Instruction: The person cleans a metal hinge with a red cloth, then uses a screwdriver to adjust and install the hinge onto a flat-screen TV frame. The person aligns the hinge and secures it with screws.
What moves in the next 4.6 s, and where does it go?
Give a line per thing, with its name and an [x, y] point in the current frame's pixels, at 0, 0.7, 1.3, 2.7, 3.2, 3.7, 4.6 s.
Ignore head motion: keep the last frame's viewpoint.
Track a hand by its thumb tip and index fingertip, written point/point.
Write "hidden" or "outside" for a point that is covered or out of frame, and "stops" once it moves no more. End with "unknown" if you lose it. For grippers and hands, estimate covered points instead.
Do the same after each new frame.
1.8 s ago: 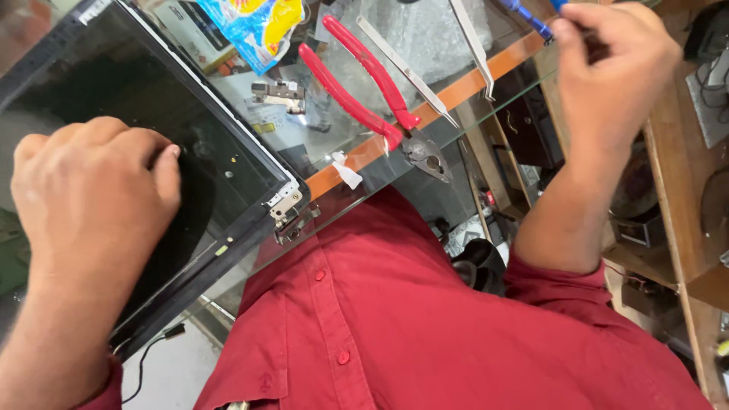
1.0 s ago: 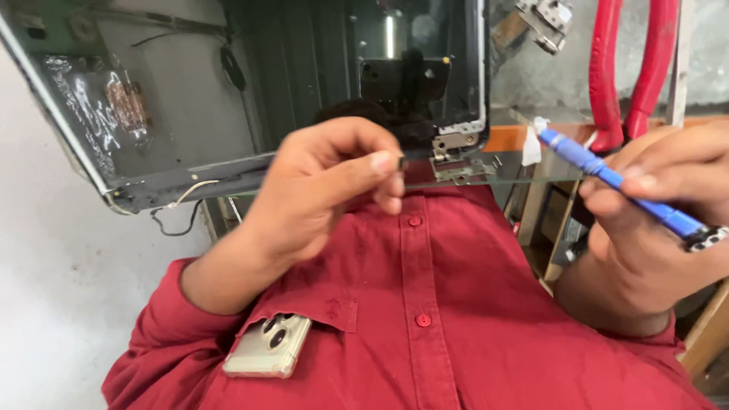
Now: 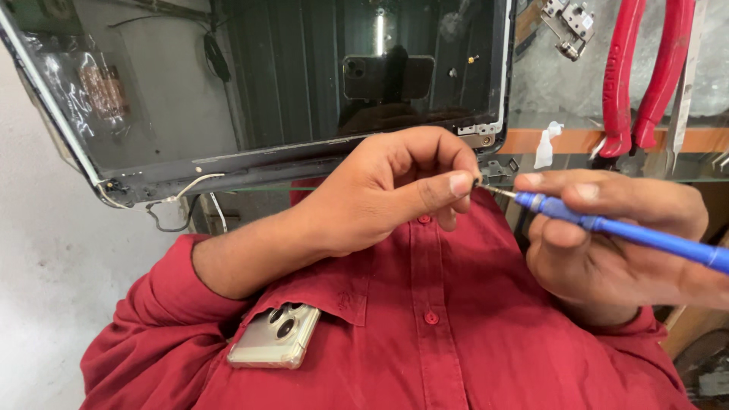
blue precision screwdriver: [615, 228] [607, 189] [563, 174] [550, 158] [544, 161] [545, 156] [551, 159]
small black screw: [477, 181] [506, 148] [487, 138] [480, 132] [480, 132] stops
left hand: [458, 178]/[473, 179] [460, 192]/[447, 147] [437, 148]/[441, 130] [432, 140]/[429, 140] [432, 144]/[425, 145] [434, 146]/[429, 143] [435, 146]/[432, 141]
right hand: [571, 220]/[697, 242] [565, 186]/outside [534, 171]/[652, 197] [541, 181]/[605, 165] [541, 171]/[589, 160] [557, 160]/[600, 148] [560, 155]/[588, 166]

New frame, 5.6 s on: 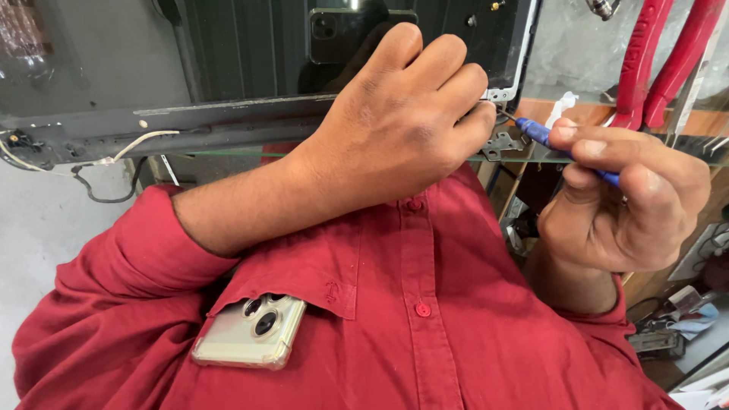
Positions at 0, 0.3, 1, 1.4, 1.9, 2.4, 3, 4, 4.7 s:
blue precision screwdriver: [569, 150] [571, 145] [572, 134] [573, 137] [573, 137] [569, 142] [567, 133] [610, 168] [643, 177]
right hand: [574, 164]/[646, 170] [576, 151]/[653, 150] [575, 141]/[656, 136] [556, 158]/[635, 144] [551, 168]/[621, 141] [575, 144]/[616, 125] [568, 136]/[639, 134] [636, 189]/[721, 165] [663, 201]/outside

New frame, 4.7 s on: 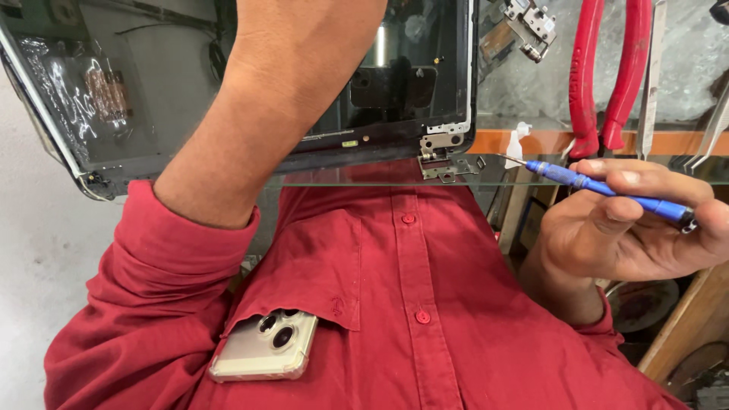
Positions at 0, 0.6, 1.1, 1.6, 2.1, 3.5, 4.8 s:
blue precision screwdriver: [601, 189] [607, 225] [586, 235] [548, 248] [529, 170] [522, 154] [522, 160]
small black screw: hidden hidden [452, 182] [440, 185] [457, 135] [456, 129] hidden
right hand: [620, 210]/[718, 200] [665, 262]/[686, 228] [638, 279]/[698, 256] [545, 258]/[659, 311] [532, 177]/[577, 188] [530, 162]/[589, 155] [518, 156]/[566, 149]

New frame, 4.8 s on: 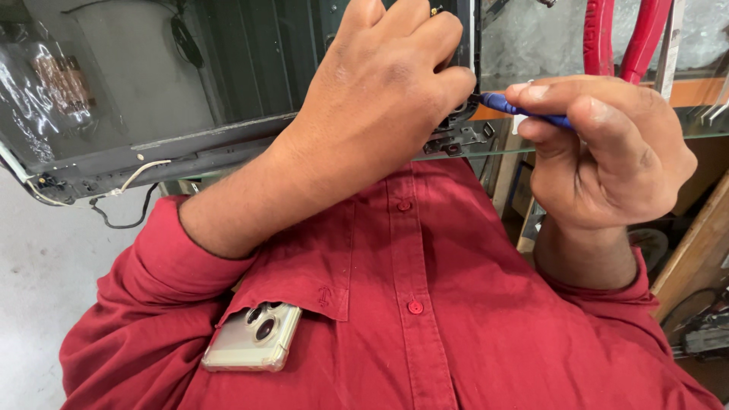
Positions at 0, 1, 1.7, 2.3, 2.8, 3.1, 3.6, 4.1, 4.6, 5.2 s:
blue precision screwdriver: [533, 114] [507, 104] [524, 104] [524, 103] [525, 105] [529, 107] [526, 107] stops
left hand: [441, 90]/[436, 95] [461, 85]/[449, 93] [446, 88]/[434, 99] [444, 84]/[436, 96] [446, 83]/[439, 95] [447, 86]/[448, 93] [452, 90]/[463, 90] [450, 90]/[450, 92] [434, 94]/[436, 90] [439, 91]/[438, 88]
right hand: [525, 111]/[591, 93] [535, 84]/[548, 79] [543, 85]/[555, 75] [554, 80]/[558, 71] [544, 85]/[557, 82] [520, 104]/[558, 87] [535, 104]/[562, 81] [534, 116]/[554, 91] [502, 111]/[541, 93] [516, 102]/[554, 84]

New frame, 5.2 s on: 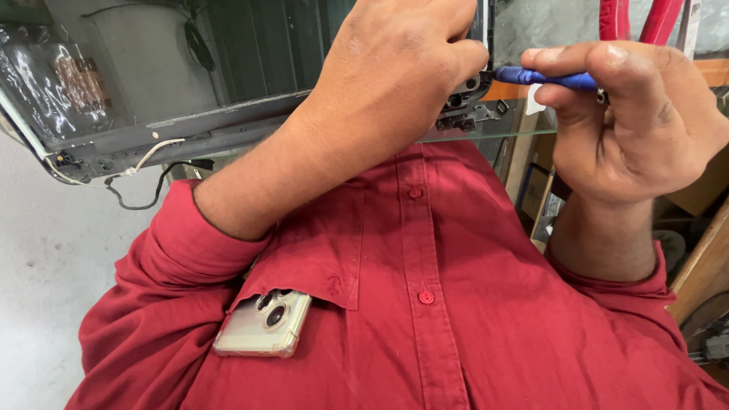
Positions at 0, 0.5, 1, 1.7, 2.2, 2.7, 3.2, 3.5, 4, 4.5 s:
right hand: [538, 77]/[583, 47] [549, 72]/[595, 40] [547, 75]/[596, 47] [546, 71]/[602, 44] [545, 70]/[609, 44] [527, 88]/[613, 48] [533, 90]/[610, 56] [540, 87]/[612, 56] [554, 73]/[615, 51] [558, 67]/[600, 63]

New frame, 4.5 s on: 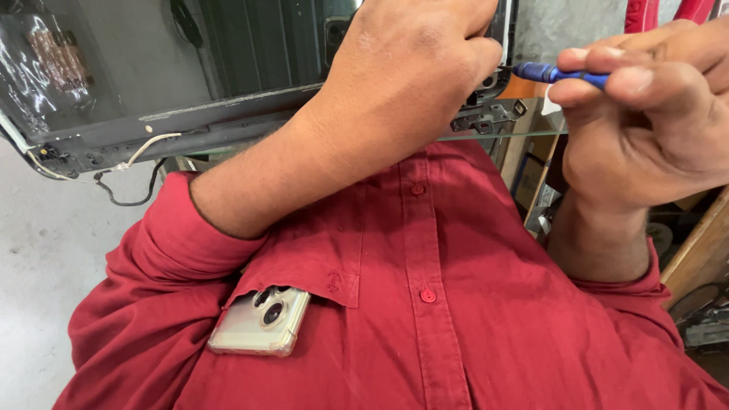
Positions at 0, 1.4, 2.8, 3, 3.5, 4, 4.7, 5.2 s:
blue precision screwdriver: [567, 76] [562, 71] [563, 102] [567, 87] [558, 95] [561, 76] [550, 118] [547, 127]
left hand: [471, 67]/[460, 69] [476, 72]/[463, 70] [473, 79]/[455, 90] [472, 78]/[458, 90] [465, 77]/[452, 90] [470, 72]/[460, 82] [477, 101]/[462, 109] [477, 102]/[463, 111]
right hand: [566, 67]/[610, 66] [518, 85]/[607, 64] [513, 85]/[591, 101] [530, 84]/[629, 71] [527, 83]/[593, 92] [540, 73]/[610, 86] [511, 99]/[563, 128] [507, 97]/[559, 136]

